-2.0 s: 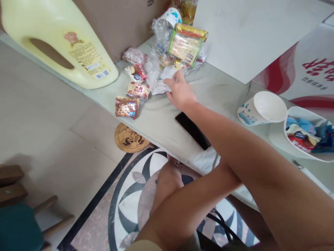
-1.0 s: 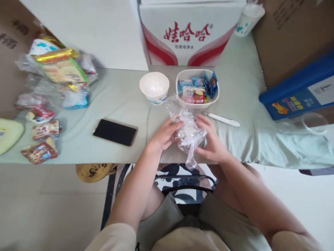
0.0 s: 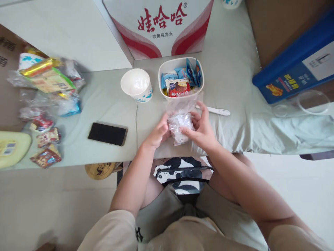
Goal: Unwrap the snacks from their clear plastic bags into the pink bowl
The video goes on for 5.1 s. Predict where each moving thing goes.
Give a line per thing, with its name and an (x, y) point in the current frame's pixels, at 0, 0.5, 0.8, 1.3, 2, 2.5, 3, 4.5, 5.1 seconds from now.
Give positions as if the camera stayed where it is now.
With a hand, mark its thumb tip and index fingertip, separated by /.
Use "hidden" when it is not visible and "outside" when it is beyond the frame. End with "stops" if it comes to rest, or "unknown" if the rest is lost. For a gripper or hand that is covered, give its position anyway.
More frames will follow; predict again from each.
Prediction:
white snack packet: (181, 129) (180, 126) (170, 115) (161, 109) (149, 103) (167, 112) (176, 120) (199, 113) (171, 75)
clear plastic bag: (181, 122) (182, 126) (170, 115) (161, 109) (148, 102) (165, 112) (169, 117) (165, 125) (170, 129)
white utility knife: (216, 111) (216, 111) (216, 111) (206, 109) (192, 121) (209, 117) (205, 116) stops
left hand: (172, 124)/(178, 113) (184, 139)/(180, 118) (175, 122)/(166, 107) (164, 116)/(151, 104) (153, 106)/(140, 101) (165, 116)/(155, 105) (148, 114)/(136, 105) (143, 108)/(140, 115) (152, 115)/(153, 119)
right hand: (178, 129)/(193, 102) (183, 125)/(181, 123) (180, 128)/(170, 123) (203, 114)/(203, 104) (191, 120)/(187, 120) (191, 121)/(188, 112) (212, 109)/(215, 99) (191, 125)/(196, 107) (171, 76)/(168, 68)

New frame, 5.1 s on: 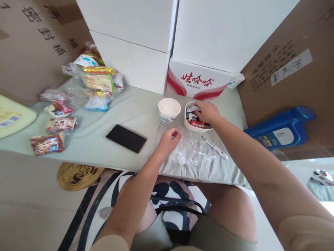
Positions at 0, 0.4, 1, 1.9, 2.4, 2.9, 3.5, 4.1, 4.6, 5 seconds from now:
clear plastic bag: (192, 148) (185, 150) (188, 150) (195, 149) (190, 153) (192, 162) (192, 158) (188, 157) (191, 160) (191, 160)
left hand: (180, 133)/(180, 136) (180, 132)/(180, 134) (187, 157)/(185, 159) (175, 148)/(168, 133) (169, 145)/(167, 132) (174, 149)/(177, 138) (186, 151)/(179, 134) (181, 149)/(183, 146) (185, 149)/(182, 153) (185, 148)/(179, 147)
right hand: (195, 111)/(193, 105) (199, 147)/(195, 140) (199, 173)/(197, 158) (223, 153)/(224, 148) (216, 159)/(216, 144) (210, 170)/(210, 154) (198, 148)/(199, 152) (196, 154)/(191, 152) (202, 159)/(200, 160) (201, 157)/(200, 142)

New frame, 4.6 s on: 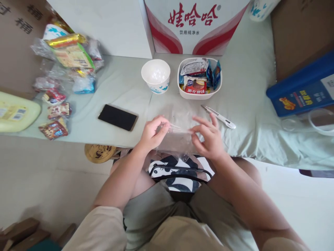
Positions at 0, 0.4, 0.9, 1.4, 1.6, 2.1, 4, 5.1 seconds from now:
clear plastic bag: (178, 136) (179, 136) (180, 128) (180, 126) (183, 120) (180, 128) hidden hidden
brown and yellow snack packet: (54, 128) (54, 128) (54, 128) (54, 128) (54, 128) (54, 128) (52, 129) (199, 108)
clear plastic bag: (54, 128) (54, 128) (54, 128) (54, 128) (54, 128) (54, 128) (52, 129) (199, 107)
left hand: (169, 124)/(169, 128) (170, 122)/(167, 122) (174, 124)/(172, 122) (169, 126)/(162, 126) (166, 119)/(159, 116) (183, 132)/(182, 122) (75, 124)/(54, 114) (194, 111)/(186, 98)
right hand: (193, 134)/(191, 135) (190, 132)/(194, 114) (187, 130)/(187, 129) (196, 122)/(198, 125) (196, 121)/(201, 116) (184, 134)/(183, 132) (177, 137)/(178, 138) (194, 111)/(199, 104)

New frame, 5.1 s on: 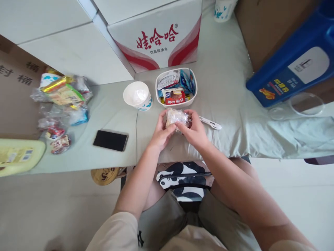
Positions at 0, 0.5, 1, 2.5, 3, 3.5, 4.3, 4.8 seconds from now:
white utility knife: (208, 122) (200, 118) (188, 123) (201, 119) stops
brown and yellow snack packet: (177, 119) (158, 117) (161, 122) (171, 131) (170, 129) (174, 123) (172, 133) (170, 134)
clear plastic bag: (177, 119) (158, 117) (161, 120) (159, 126) (157, 124) (167, 124) (165, 146) (165, 147)
left hand: (174, 123)/(168, 110) (161, 121)/(149, 109) (169, 127)/(159, 112) (148, 117)/(146, 120) (152, 123)/(143, 115) (147, 123)/(147, 125) (158, 148)/(159, 148) (156, 135)/(147, 129)
right hand: (175, 122)/(181, 113) (203, 120)/(202, 114) (188, 127)/(188, 124) (179, 128)/(176, 127) (182, 132)/(177, 124) (204, 119)/(198, 120) (185, 148)/(185, 143) (175, 141)/(170, 126)

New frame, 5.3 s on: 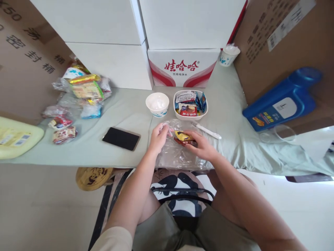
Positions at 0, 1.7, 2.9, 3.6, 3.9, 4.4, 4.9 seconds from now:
brown and yellow snack packet: (185, 137) (205, 100) (202, 102) stops
clear plastic bag: (178, 148) (180, 142) (180, 137) (176, 146) (184, 140) (190, 140) (189, 143)
left hand: (170, 125)/(170, 130) (170, 129)/(171, 132) (172, 129)/(172, 132) (179, 137)/(177, 140) (165, 122)/(165, 123) (178, 152)/(180, 149) (170, 137)/(167, 139)
right hand: (185, 147)/(180, 133) (199, 101)/(203, 96) (201, 110)/(205, 106) (188, 137)/(185, 133) (209, 154)/(212, 161) (209, 151)/(211, 152) (217, 143)/(221, 152)

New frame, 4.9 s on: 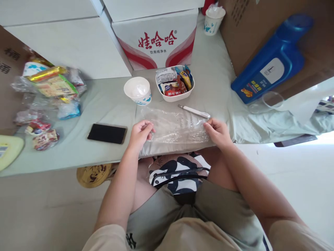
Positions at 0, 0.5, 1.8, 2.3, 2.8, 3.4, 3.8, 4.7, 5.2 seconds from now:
clear plastic bag: (175, 128) (174, 124) (165, 131) (167, 127) (168, 126) (172, 131) (177, 141) (169, 131) (168, 123)
left hand: (155, 125)/(152, 127) (150, 120)/(149, 125) (139, 126)/(140, 134) (134, 119)/(136, 127) (136, 119)/(138, 127) (154, 124)/(150, 117) (164, 129)/(164, 120) (167, 121)/(168, 121) (159, 117)/(158, 116)
right hand: (203, 123)/(208, 131) (200, 122)/(203, 124) (192, 127)/(196, 119) (196, 124)/(202, 113) (200, 119)/(201, 115) (199, 134)/(191, 118) (181, 141)/(177, 120) (173, 117)/(172, 115) (179, 119)/(175, 115)

